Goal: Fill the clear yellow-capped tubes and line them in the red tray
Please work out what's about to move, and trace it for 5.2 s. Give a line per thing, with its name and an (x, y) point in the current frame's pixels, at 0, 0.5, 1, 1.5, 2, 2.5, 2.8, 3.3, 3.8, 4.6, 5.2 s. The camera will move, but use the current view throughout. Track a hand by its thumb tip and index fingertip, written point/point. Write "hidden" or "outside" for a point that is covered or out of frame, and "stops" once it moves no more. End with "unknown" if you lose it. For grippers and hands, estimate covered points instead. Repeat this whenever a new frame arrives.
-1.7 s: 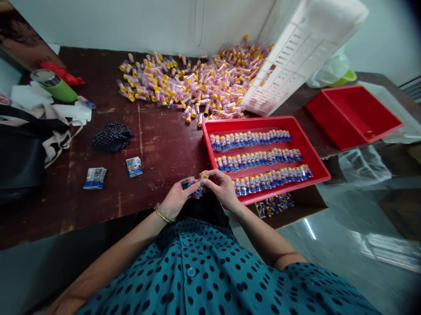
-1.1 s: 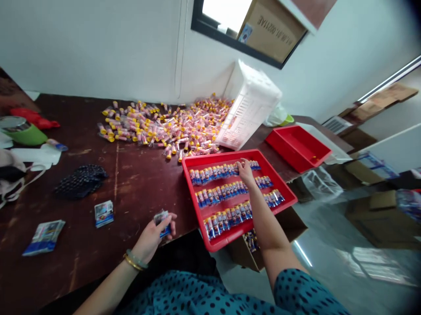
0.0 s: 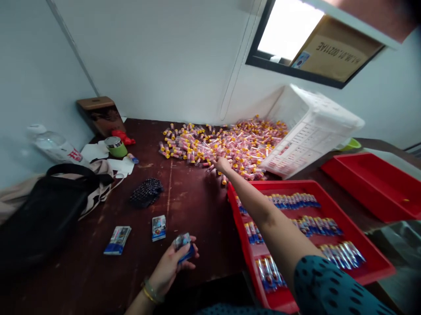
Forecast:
stack of blue label sleeves: (184, 248) (173, 249) (193, 256) (206, 269) (206, 263) (200, 260) (202, 264) (206, 262) (216, 264) (226, 264) (227, 269)
clear yellow-capped tube: hidden (206, 200) (216, 215) (233, 240) (233, 247) (238, 238) (235, 253) (236, 252) (230, 265) (238, 268) (299, 199)
left hand: (193, 243)/(194, 241) (182, 244)/(182, 243) (207, 260)/(203, 256) (225, 282)/(214, 283) (223, 273)/(215, 266) (219, 273)/(207, 263) (221, 278)/(211, 269) (225, 277)/(215, 267) (233, 267)/(229, 258) (243, 267)/(238, 260) (242, 265)/(239, 260)
right hand: (214, 161)/(215, 163) (204, 196)/(199, 197) (205, 248)/(208, 250) (238, 237)/(232, 228) (228, 256)/(226, 251) (243, 235)/(237, 225) (240, 247)/(239, 238) (244, 242)/(242, 234) (235, 261)/(234, 255) (244, 264)/(240, 262) (295, 192)/(299, 193)

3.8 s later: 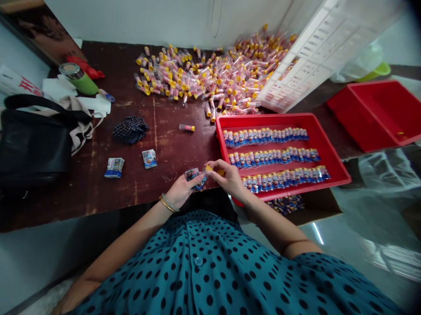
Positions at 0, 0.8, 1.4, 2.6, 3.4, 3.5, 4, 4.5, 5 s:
stack of blue label sleeves: (193, 176) (201, 175) (203, 179) (195, 168) (201, 174) (201, 175) (191, 172) stops
clear yellow-capped tube: (205, 176) (211, 177) (284, 128) hidden hidden hidden hidden hidden hidden
left hand: (206, 176)/(206, 174) (215, 175)/(213, 174) (215, 175)/(215, 175) (208, 172)/(205, 167) (211, 177)/(209, 176) (212, 180)/(211, 176) (205, 171)/(202, 173) (204, 172)/(200, 172) (206, 173)/(203, 175)
right hand: (208, 172)/(209, 170) (216, 174)/(214, 174) (281, 121)/(285, 122) (206, 166)/(208, 169) (207, 166)/(206, 169) (207, 168)/(205, 171) (213, 160)/(208, 151) (208, 163)/(209, 166) (204, 167)/(207, 172)

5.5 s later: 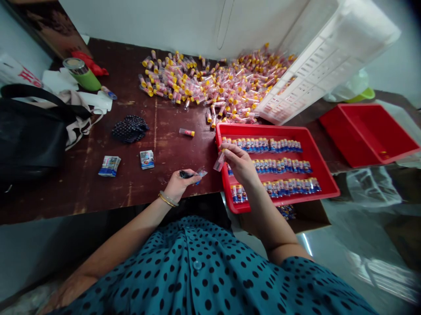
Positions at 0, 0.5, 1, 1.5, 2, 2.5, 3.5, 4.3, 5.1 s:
stack of blue label sleeves: (186, 175) (184, 178) (187, 179) (199, 181) (202, 178) (205, 176) (195, 179) (170, 163) (180, 171)
clear yellow-capped tube: (187, 132) (187, 132) (187, 132) (187, 132) (187, 132) (187, 132) (187, 132) (191, 156) (208, 156)
clear yellow-capped tube: (220, 160) (221, 161) (213, 168) (214, 179) (214, 179) (215, 178) hidden hidden hidden
left hand: (204, 177)/(198, 179) (201, 181)/(198, 183) (205, 185)/(199, 186) (212, 183)/(212, 180) (216, 181)/(215, 174) (219, 179)/(218, 175) (205, 174)/(204, 179) (184, 163)/(180, 159) (196, 175)/(191, 177)
right hand: (226, 150)/(220, 146) (222, 155)/(222, 155) (217, 164)/(218, 160) (214, 175)/(219, 174) (216, 181)/(217, 176) (217, 178)/(216, 177) (248, 114)/(245, 116) (183, 160)/(185, 163) (217, 146)/(212, 144)

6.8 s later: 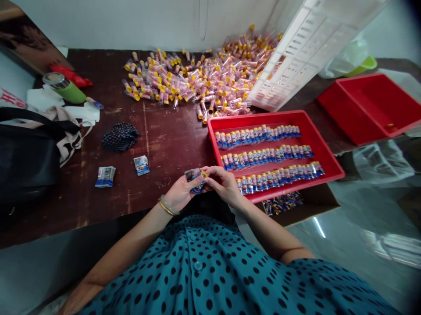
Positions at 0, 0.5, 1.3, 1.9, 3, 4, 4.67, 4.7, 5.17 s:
stack of blue label sleeves: (193, 177) (195, 178) (179, 171) (160, 171) (171, 180) (191, 179) (200, 173) (200, 173) (205, 172)
clear yellow-capped tube: (202, 179) (229, 158) hidden hidden hidden hidden hidden hidden hidden
clear yellow-capped tube: hidden hidden hidden (196, 123) (192, 167) (203, 184) (210, 181) (210, 181) (241, 152)
left hand: (205, 177)/(208, 170) (204, 171)/(207, 172) (193, 171)/(188, 171) (171, 167)/(171, 167) (190, 181)/(185, 184) (202, 180)/(207, 182) (214, 176)/(213, 171) (214, 176)/(214, 171) (214, 166)/(215, 168)
right hand: (204, 180)/(204, 176) (238, 151)/(236, 145) (216, 106)/(216, 107) (191, 123)/(192, 125) (196, 159)/(190, 153) (207, 174)/(207, 174) (211, 181)/(212, 176) (212, 181)/(212, 175) (252, 143)/(252, 138)

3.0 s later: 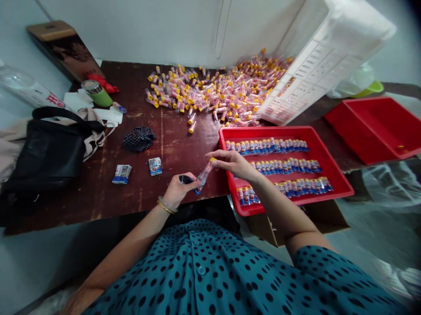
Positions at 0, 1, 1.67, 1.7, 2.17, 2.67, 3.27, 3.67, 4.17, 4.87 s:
stack of blue label sleeves: (186, 180) (205, 181) (213, 176) (214, 176) (217, 176) (205, 181) (172, 172) (179, 171) (182, 180) (186, 179)
clear yellow-capped tube: (207, 170) (215, 187) (222, 184) (222, 184) (252, 160) (284, 139) hidden hidden hidden hidden
clear yellow-capped tube: (193, 127) (193, 127) (193, 127) (193, 127) (193, 127) (193, 127) (188, 126) (195, 137) (207, 160) (207, 165)
left hand: (204, 183)/(198, 185) (215, 183)/(218, 186) (227, 180)/(225, 176) (228, 180)/(225, 176) (227, 171)/(227, 174) (216, 177)/(215, 177) (184, 168)/(182, 170) (192, 170)/(189, 169) (198, 180)/(193, 184) (203, 182)/(198, 184)
right hand: (212, 163)/(205, 157) (221, 177)/(219, 178) (224, 184)/(224, 180) (225, 184)/(225, 180) (263, 152)/(263, 147) (284, 125)/(285, 124) (190, 132)/(186, 129) (194, 169)/(196, 170) (212, 154)/(207, 151) (213, 155)/(207, 153)

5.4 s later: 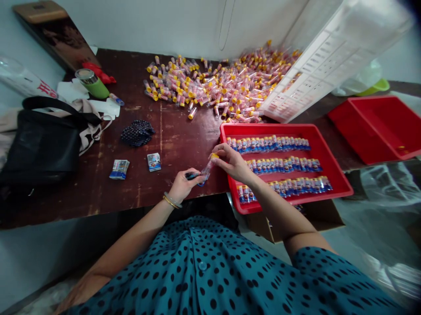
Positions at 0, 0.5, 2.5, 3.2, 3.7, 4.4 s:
stack of blue label sleeves: (191, 176) (197, 175) (199, 179) (160, 164) (182, 177) (180, 174)
clear yellow-capped tube: (209, 166) (210, 182) hidden hidden hidden hidden
clear yellow-capped tube: (192, 113) (192, 113) (192, 113) (184, 153) (193, 155) (207, 158)
left hand: (207, 177)/(204, 178) (212, 179)/(210, 174) (206, 172)/(208, 174) (169, 160)/(167, 161) (194, 176)/(193, 180) (197, 177)/(192, 178)
right hand: (213, 159)/(213, 155) (210, 186)/(212, 177) (268, 111)/(268, 109) (184, 149)/(180, 153) (195, 175)/(195, 176) (215, 150)/(210, 147)

